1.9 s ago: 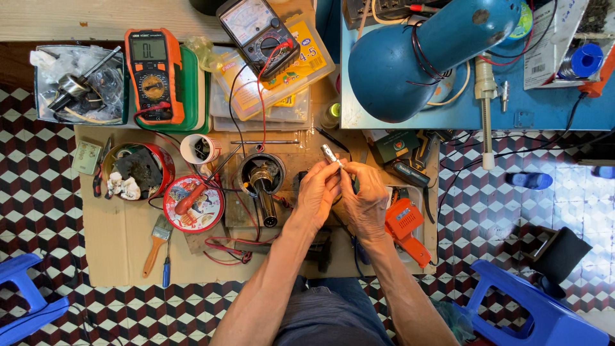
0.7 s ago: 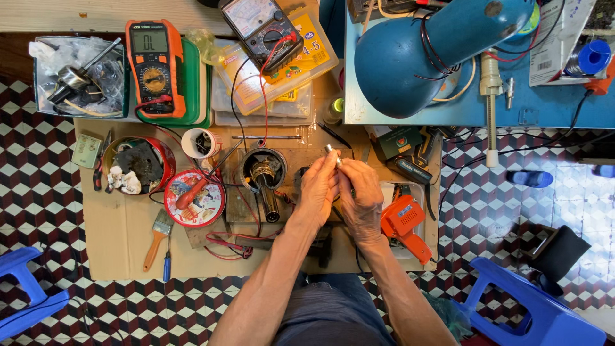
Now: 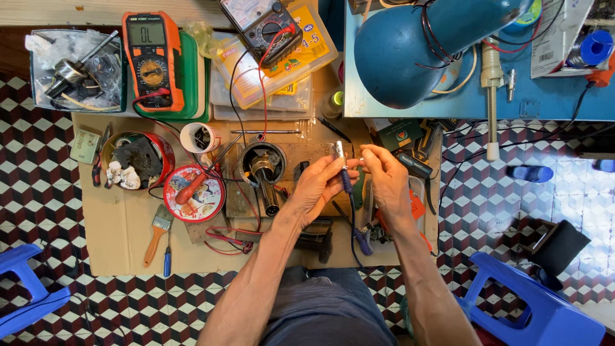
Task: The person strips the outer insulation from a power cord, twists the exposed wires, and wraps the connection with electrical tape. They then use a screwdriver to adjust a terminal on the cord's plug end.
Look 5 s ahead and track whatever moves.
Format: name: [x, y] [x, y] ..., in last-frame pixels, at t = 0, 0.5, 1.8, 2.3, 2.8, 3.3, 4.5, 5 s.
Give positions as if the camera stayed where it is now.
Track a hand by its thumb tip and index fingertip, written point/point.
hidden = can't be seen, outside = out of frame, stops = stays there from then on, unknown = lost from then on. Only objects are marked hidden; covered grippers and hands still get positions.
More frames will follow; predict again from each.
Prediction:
black cable with silver and blue plug: [343, 165] [351, 173] [351, 189] [352, 193] [350, 195] [341, 198] [295, 211] [318, 191]
screwdriver with orange and black handle: hidden hidden [325, 177] [325, 177] [325, 177] [325, 177] [317, 196] [359, 239]
left hand: [337, 160]/[346, 159] [346, 166]/[349, 157] [353, 197]/[351, 182] [353, 202]/[350, 188] [351, 203]/[344, 189] [342, 205]/[338, 194] [296, 217]/[293, 212] [320, 196]/[316, 192]
right hand: [368, 154]/[363, 149] [355, 168]/[353, 151] [365, 194]/[366, 176] [365, 194]/[364, 180] [361, 193]/[362, 180] [350, 195]/[350, 185] [305, 203]/[316, 208] [366, 246]/[362, 237]

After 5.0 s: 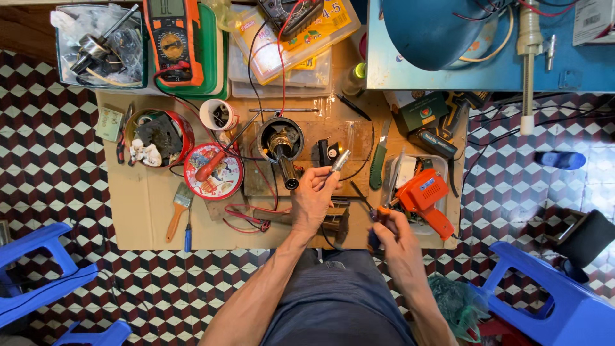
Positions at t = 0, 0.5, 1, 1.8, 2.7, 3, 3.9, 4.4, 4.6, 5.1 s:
black cable with silver and blue plug: [333, 170] [344, 167] [344, 169] [346, 172] [346, 171] [346, 172] [346, 175] [347, 176] [347, 176] [320, 181]
screwdriver with orange and black handle: [375, 219] [384, 212] [391, 214] [394, 208] [384, 199] [385, 200] [382, 201] [381, 199] [377, 206] [364, 141]
left hand: [335, 175]/[332, 171] [346, 171]/[342, 163] [346, 174]/[342, 165] [348, 178]/[343, 168] [348, 175]/[342, 168] [348, 176]/[341, 169] [349, 178]/[343, 172] [349, 181]/[343, 173] [348, 181]/[343, 174] [320, 185]/[321, 182]
right hand: [382, 228]/[378, 219] [407, 233]/[400, 216] [412, 229]/[405, 213] [409, 212]/[402, 225] [380, 197]/[386, 203] [374, 194]/[381, 192] [375, 192]/[377, 198] [372, 191]/[374, 195] [369, 190]/[371, 207] [349, 133]/[354, 134]

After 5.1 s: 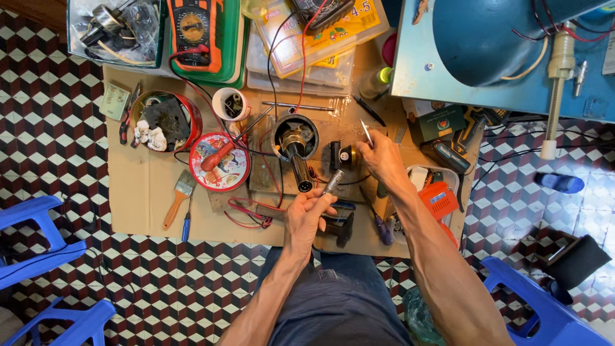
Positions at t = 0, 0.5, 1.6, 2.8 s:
black cable with silver and blue plug: [327, 191] [335, 191] [367, 165] [378, 159]
screwdriver with orange and black handle: [375, 154] [367, 138] [421, 189] [415, 178]
left hand: [327, 196]/[328, 191] [326, 185]/[339, 189] [375, 171]/[371, 159] [382, 143]/[375, 143]
right hand: [358, 143]/[363, 144] [344, 139]/[340, 131] [407, 173]/[400, 169] [392, 157]/[387, 158]

